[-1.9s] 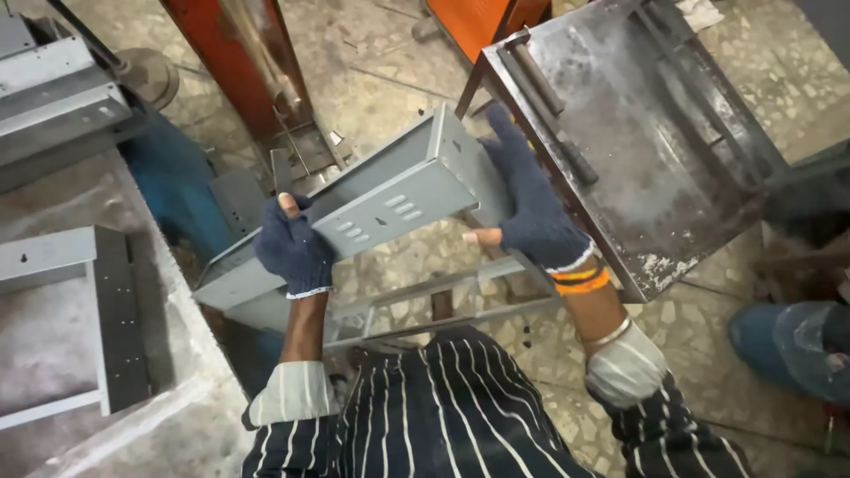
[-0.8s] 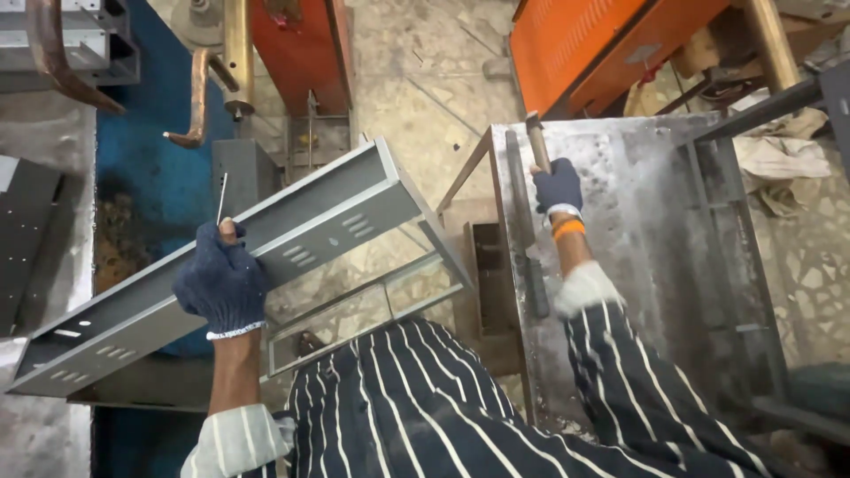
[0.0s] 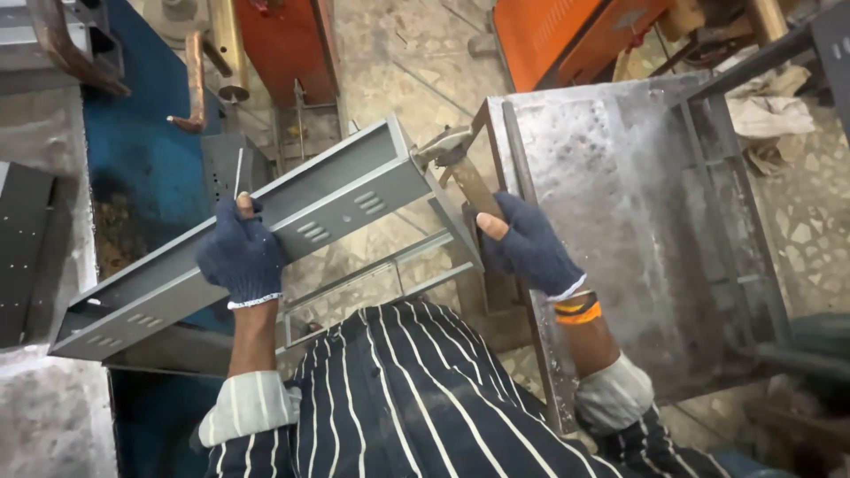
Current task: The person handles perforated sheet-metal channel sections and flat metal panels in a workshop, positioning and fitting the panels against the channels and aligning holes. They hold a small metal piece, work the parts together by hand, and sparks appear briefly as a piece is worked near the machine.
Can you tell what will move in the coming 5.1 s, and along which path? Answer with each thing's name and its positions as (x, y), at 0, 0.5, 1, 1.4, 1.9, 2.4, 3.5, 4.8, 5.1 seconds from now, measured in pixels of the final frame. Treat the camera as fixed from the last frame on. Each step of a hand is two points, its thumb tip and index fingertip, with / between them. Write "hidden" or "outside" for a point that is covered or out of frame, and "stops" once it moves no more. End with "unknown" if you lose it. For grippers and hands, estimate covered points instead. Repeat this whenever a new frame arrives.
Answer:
grey louvered sheet-metal frame: (286, 252) (288, 255) (230, 264) (246, 242) (233, 260) (83, 322) (158, 311) (135, 205) (145, 210)
wooden-handled hammer: (469, 182) (525, 128) (528, 153) stops
small flat metal strip: (239, 174) (236, 193) (267, 198) (190, 214) (176, 213) hidden (103, 194) (126, 161) (124, 171)
left hand: (243, 194)/(249, 213) (238, 212)/(247, 228) (265, 222)/(263, 217) (184, 241)/(180, 239) (170, 243)/(162, 243) (118, 247)/(102, 235) (94, 215)/(138, 250) (100, 159)/(127, 173) (143, 196)/(146, 182)
right hand: (484, 216)/(476, 221) (522, 148)/(538, 130) (304, 240)/(298, 211) (302, 235)/(312, 216) (321, 246)/(331, 225) (229, 292)/(223, 273) (237, 223)/(234, 195) (205, 167)/(230, 137) (129, 173)/(130, 152)

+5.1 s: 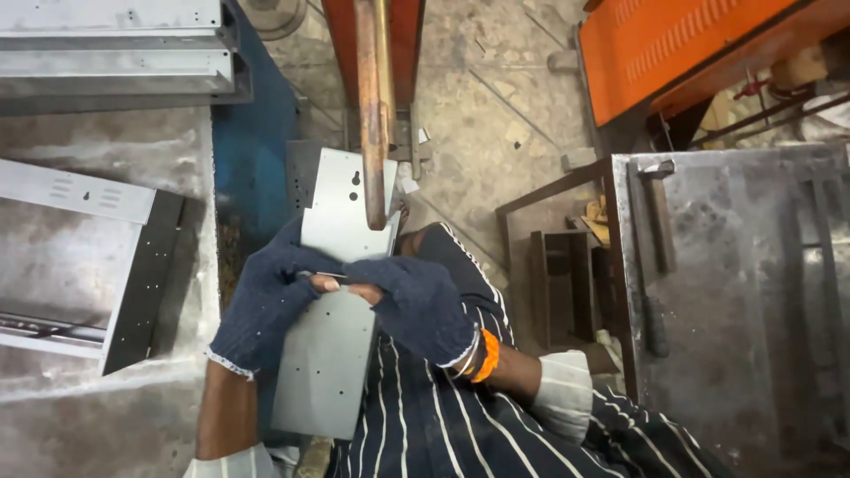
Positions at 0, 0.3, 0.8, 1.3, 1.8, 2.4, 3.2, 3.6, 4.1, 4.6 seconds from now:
small flat metal strip: (329, 276) (438, 195) (397, 175) (408, 150) hidden hidden (403, 197) (405, 197) hidden hidden
left hand: (333, 291)/(335, 275) (323, 241)/(281, 183) (331, 242)/(310, 195) (327, 239)/(309, 192) (321, 238)/(312, 192) (316, 248)/(308, 205) (320, 247)/(310, 209) (319, 247)/(311, 209) (321, 248)/(316, 210) (326, 233)/(320, 191)
right hand: (349, 290)/(353, 271) (457, 209)/(449, 190) (410, 182)/(389, 160) (380, 228)/(373, 157) (353, 225)/(382, 164) (352, 239)/(380, 178) (396, 199)/(384, 181) (397, 208)/(386, 187) (365, 252)/(393, 190) (383, 224)/(401, 173)

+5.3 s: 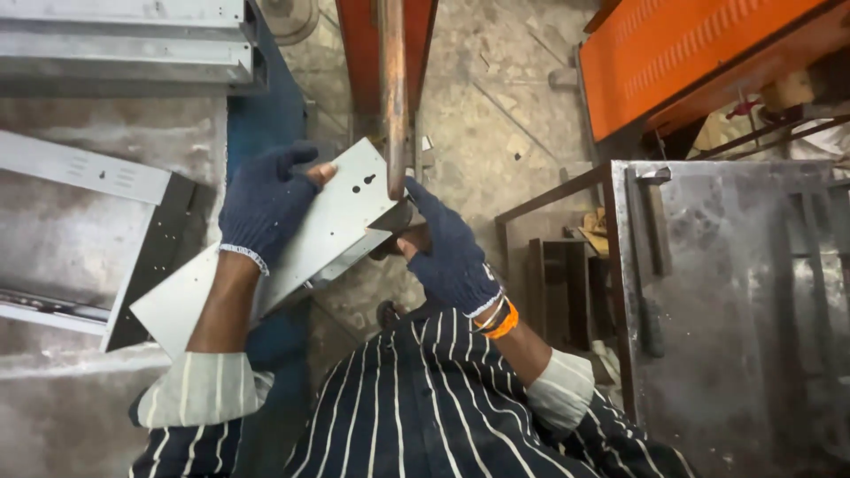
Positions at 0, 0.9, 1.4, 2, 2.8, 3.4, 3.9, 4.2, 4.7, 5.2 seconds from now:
grey louvered sheet-metal frame: (292, 252) (319, 304) (403, 389) (538, 359) (815, 391) (841, 350) outside (816, 308) stops
grey louvered sheet-metal frame: (80, 239) (80, 239) (80, 239) (80, 239) (80, 239) (80, 239) (80, 239) (80, 239) (80, 239) (53, 221)
small flat metal strip: (409, 177) (467, 282) (497, 335) (604, 264) (539, 290) (573, 292) (558, 285) (532, 268) (343, 220) hidden
left hand: (329, 170)/(310, 149) (327, 212)/(324, 253) (488, 344)/(488, 291) (600, 300)/(577, 308) (544, 303)/(546, 309) (582, 298)/(576, 314) (566, 292)/(563, 306) (540, 273)/(540, 284) (354, 219)/(367, 221) (172, 234)/(154, 241)
right hand: (407, 247)/(410, 179) (437, 252)/(428, 227) (513, 337)/(512, 325) (589, 440)/(606, 448) (838, 326)/outside outside outside (785, 249)/(817, 236) (456, 244)/(452, 228) (292, 265)/(288, 250)

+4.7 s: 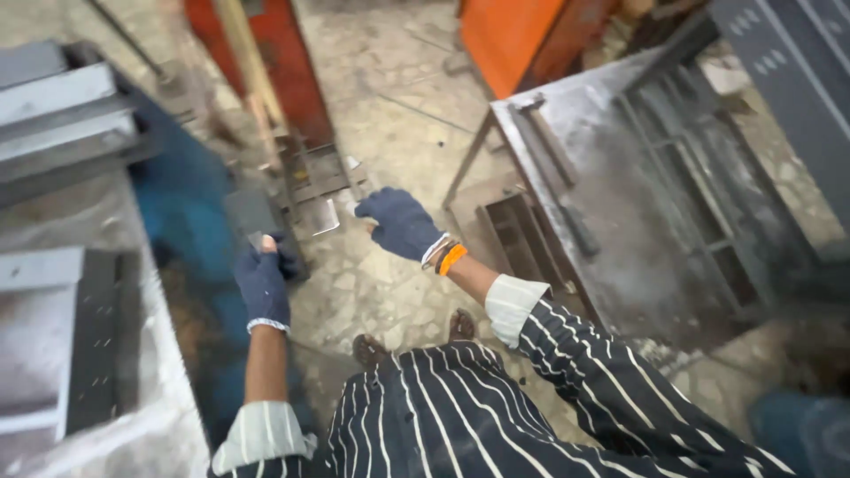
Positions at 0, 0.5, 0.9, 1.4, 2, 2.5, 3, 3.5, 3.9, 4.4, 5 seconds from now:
grey louvered sheet-metal frame: (53, 345) outside outside (160, 327) (461, 255) (439, 266) (339, 236) (320, 213) stops
small flat metal strip: (256, 242) hidden hidden hidden (431, 248) (416, 292) (325, 251) (271, 202) (248, 161) (254, 140) (252, 146)
left hand: (266, 238)/(281, 236) (108, 321)/(94, 334) (161, 326)/(150, 335) (347, 278)/(348, 281) (447, 251)/(455, 253) (420, 286)/(436, 299) (335, 249)/(355, 265) (279, 207)/(300, 230) (252, 168)/(258, 145) (256, 141)/(263, 123) (261, 132)/(266, 123)
right hand: (368, 227)/(359, 214) (219, 300)/(212, 288) (243, 297)/(237, 286) (369, 260)/(366, 258) (459, 206)/(438, 195) (408, 218)/(388, 212) (338, 174)/(336, 166) (323, 222)/(316, 131) (322, 224)/(312, 132) stops

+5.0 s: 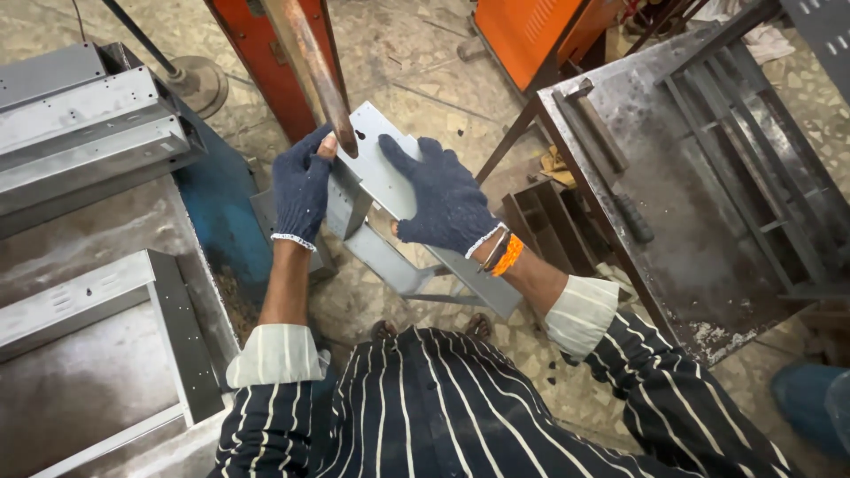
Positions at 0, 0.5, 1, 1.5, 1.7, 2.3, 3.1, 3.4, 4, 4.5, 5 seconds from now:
grey louvered sheet-metal frame: (412, 212) (410, 216) (410, 211) (417, 207) (417, 206) (426, 211) (426, 214) (430, 226) stops
small flat metal strip: (320, 151) (317, 156) (323, 154) (319, 143) (316, 147) (309, 163) (308, 167) (311, 180) (301, 179) (303, 181) hidden
left hand: (332, 137)/(331, 127) (349, 157)/(332, 128) (352, 155)/(335, 126) (337, 141)/(311, 100) (332, 141)/(315, 101) (325, 155)/(316, 135) (329, 163)/(323, 144) (329, 169)/(326, 145) (314, 167)/(318, 154) (315, 166)/(319, 152) (367, 212)/(319, 159)
right hand: (397, 228)/(384, 137) (395, 228)/(385, 139) (393, 224)/(386, 137) (393, 218)/(385, 132) (394, 217)/(384, 131) (394, 223)/(379, 140) (395, 234)/(379, 149) (397, 239)/(381, 157) (390, 242)/(373, 157) stops

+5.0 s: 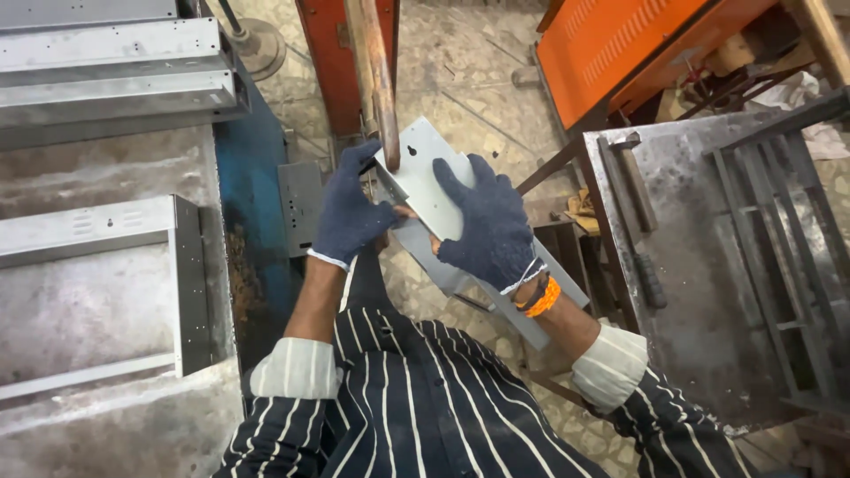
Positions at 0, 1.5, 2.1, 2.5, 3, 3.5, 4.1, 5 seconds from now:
grey louvered sheet-metal frame: (467, 232) (472, 216) (498, 189) (481, 207) (424, 238) (482, 271) (479, 275) (425, 297)
small flat metal strip: hidden hidden hidden (378, 166) (393, 185) (407, 203) (380, 207) (501, 241)
left hand: (414, 206)/(383, 145) (418, 195)/(363, 132) (420, 187)/(390, 163) (424, 190)/(359, 137) (415, 195)/(392, 138) (394, 224)/(408, 192) (384, 212)/(391, 218) (480, 265)/(477, 261)
right hand: (438, 242)/(440, 160) (442, 228)/(438, 149) (478, 214)/(441, 147) (462, 223)/(443, 151) (420, 224)/(462, 144) (447, 265)/(487, 180) (584, 326)/(659, 211) (482, 314)/(501, 294)

